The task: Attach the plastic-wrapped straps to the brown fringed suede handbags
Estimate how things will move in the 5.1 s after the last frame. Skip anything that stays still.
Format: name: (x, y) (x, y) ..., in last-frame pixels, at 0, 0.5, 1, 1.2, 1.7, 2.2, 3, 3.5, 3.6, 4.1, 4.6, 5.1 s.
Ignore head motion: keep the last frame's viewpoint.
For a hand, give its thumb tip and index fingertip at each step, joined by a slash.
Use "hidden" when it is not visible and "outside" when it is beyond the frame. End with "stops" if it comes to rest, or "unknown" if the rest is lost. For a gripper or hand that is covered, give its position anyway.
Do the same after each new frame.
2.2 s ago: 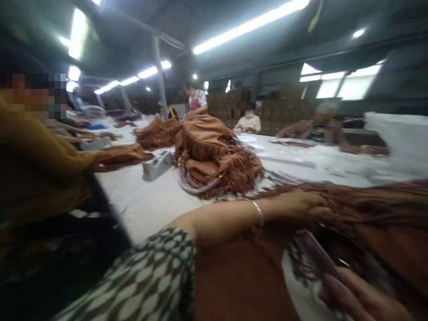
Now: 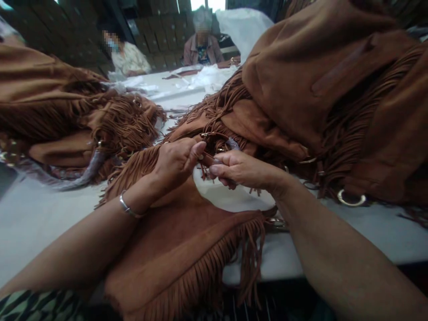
brown fringed suede handbag: (171, 232) (171, 232) (178, 226) (172, 222) (163, 220) (158, 222) (155, 207) (120, 177) (113, 166) (143, 181) (135, 182) (134, 185)
plastic-wrapped brown strap: (213, 164) (245, 157) (255, 158) (251, 165) (232, 166) (231, 166) (238, 180) (228, 191) (226, 187) (230, 188) (224, 182) (223, 188)
left hand: (203, 145)/(198, 158) (246, 154)/(234, 142) (274, 217)/(266, 216) (250, 184)/(232, 180) (216, 166)/(211, 172) (214, 165)/(218, 174) (215, 226)/(202, 191) (148, 169)/(159, 170) (177, 162)/(177, 164) (224, 178)/(209, 183) (217, 180)/(208, 180) (222, 184)/(208, 186)
right hand: (210, 169)/(213, 177) (228, 136)/(239, 150) (243, 128)/(244, 133) (238, 127)/(241, 136) (217, 142)/(225, 157) (223, 147)/(233, 157) (212, 162)/(230, 167) (212, 168)/(226, 168) (214, 162)/(227, 164) (210, 167)/(221, 171) (213, 161)/(227, 169) (205, 176)/(223, 178)

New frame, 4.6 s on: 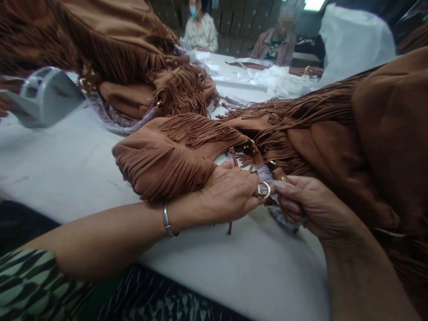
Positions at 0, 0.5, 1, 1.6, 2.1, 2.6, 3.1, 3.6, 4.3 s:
brown fringed suede handbag: (174, 156) (173, 161) (171, 159) (172, 159) (171, 156) (169, 156) (167, 158) (164, 158) (161, 160)
plastic-wrapped brown strap: (276, 207) (275, 214) (269, 211) (273, 197) (267, 189) (263, 185) (263, 186) (263, 185) (266, 184)
left hand: (263, 198)/(250, 192) (274, 208)/(250, 199) (259, 198)/(246, 193) (247, 195)/(239, 193) (250, 196)/(241, 194) (243, 197)/(241, 198) stops
right hand: (277, 181)/(282, 193) (262, 192)/(274, 201) (257, 191)/(272, 199) (266, 197)/(272, 212) (256, 211)/(270, 225) (254, 208)/(269, 220) (257, 206)/(266, 228) (251, 211)/(266, 228) (252, 205)/(263, 224)

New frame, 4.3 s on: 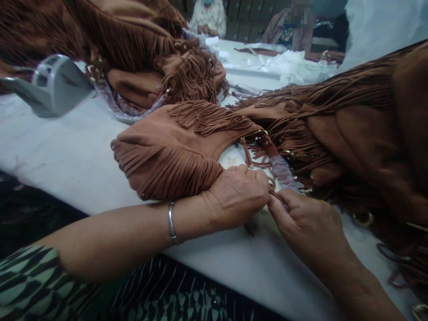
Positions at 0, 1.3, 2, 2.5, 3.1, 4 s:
left hand: (258, 187)/(256, 187) (257, 187)/(258, 183) (259, 185)/(258, 180) (260, 201)/(258, 196) (268, 207)/(254, 198) (272, 217)/(259, 206)
right hand: (269, 195)/(280, 215) (270, 198)/(272, 209) (273, 194)/(273, 204) (275, 200)/(280, 215) (282, 201)/(285, 219) (285, 209)/(289, 228)

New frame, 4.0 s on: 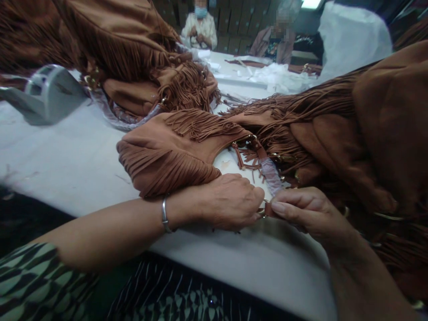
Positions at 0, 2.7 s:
brown fringed suede handbag: (174, 153) outside
left hand: (262, 213)/(250, 204) outside/(420, 77)
right hand: (272, 204)/(277, 221) (304, 175)/(302, 188)

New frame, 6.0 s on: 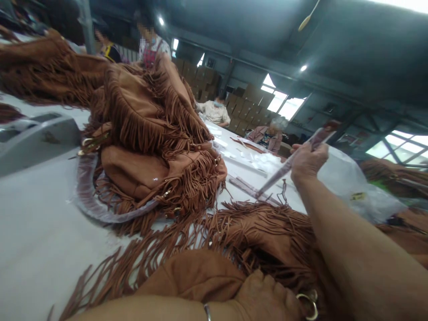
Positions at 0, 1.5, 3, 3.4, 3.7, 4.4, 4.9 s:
brown fringed suede handbag: (201, 276) hidden hidden outside outside hidden hidden
plastic-wrapped brown strap: (296, 159) hidden hidden hidden hidden outside outside

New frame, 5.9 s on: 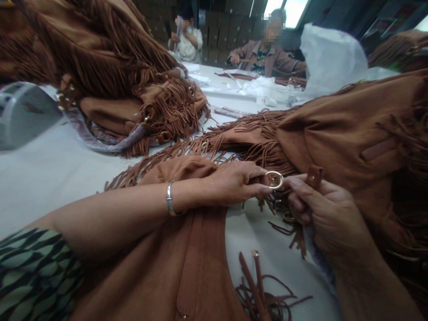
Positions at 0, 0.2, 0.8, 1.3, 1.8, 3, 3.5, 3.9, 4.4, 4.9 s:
brown fringed suede handbag: (174, 250) (173, 253) (168, 260) (167, 262) (169, 258) (175, 250) (173, 250) stops
plastic-wrapped brown strap: (312, 241) (306, 241) (308, 247) (305, 243) (303, 245) (284, 242) (304, 249) (281, 237) (300, 250) (293, 245)
left hand: (272, 189)/(265, 192) (273, 196)/(267, 196) (265, 211)/(271, 193) (267, 208)/(263, 189) (269, 207)/(269, 188) (264, 195)/(265, 178) (265, 201)/(262, 195) (265, 195)/(263, 190) (261, 205)/(263, 196) (261, 199)/(263, 195)
right hand: (287, 178)/(286, 187) (281, 178)/(286, 194) (274, 187)/(279, 199) (275, 182)/(276, 197) (276, 183)/(279, 197) (278, 176)/(279, 188) (276, 185)/(281, 195) (278, 180)/(278, 191) (274, 189)/(277, 199) (278, 181)/(274, 193)

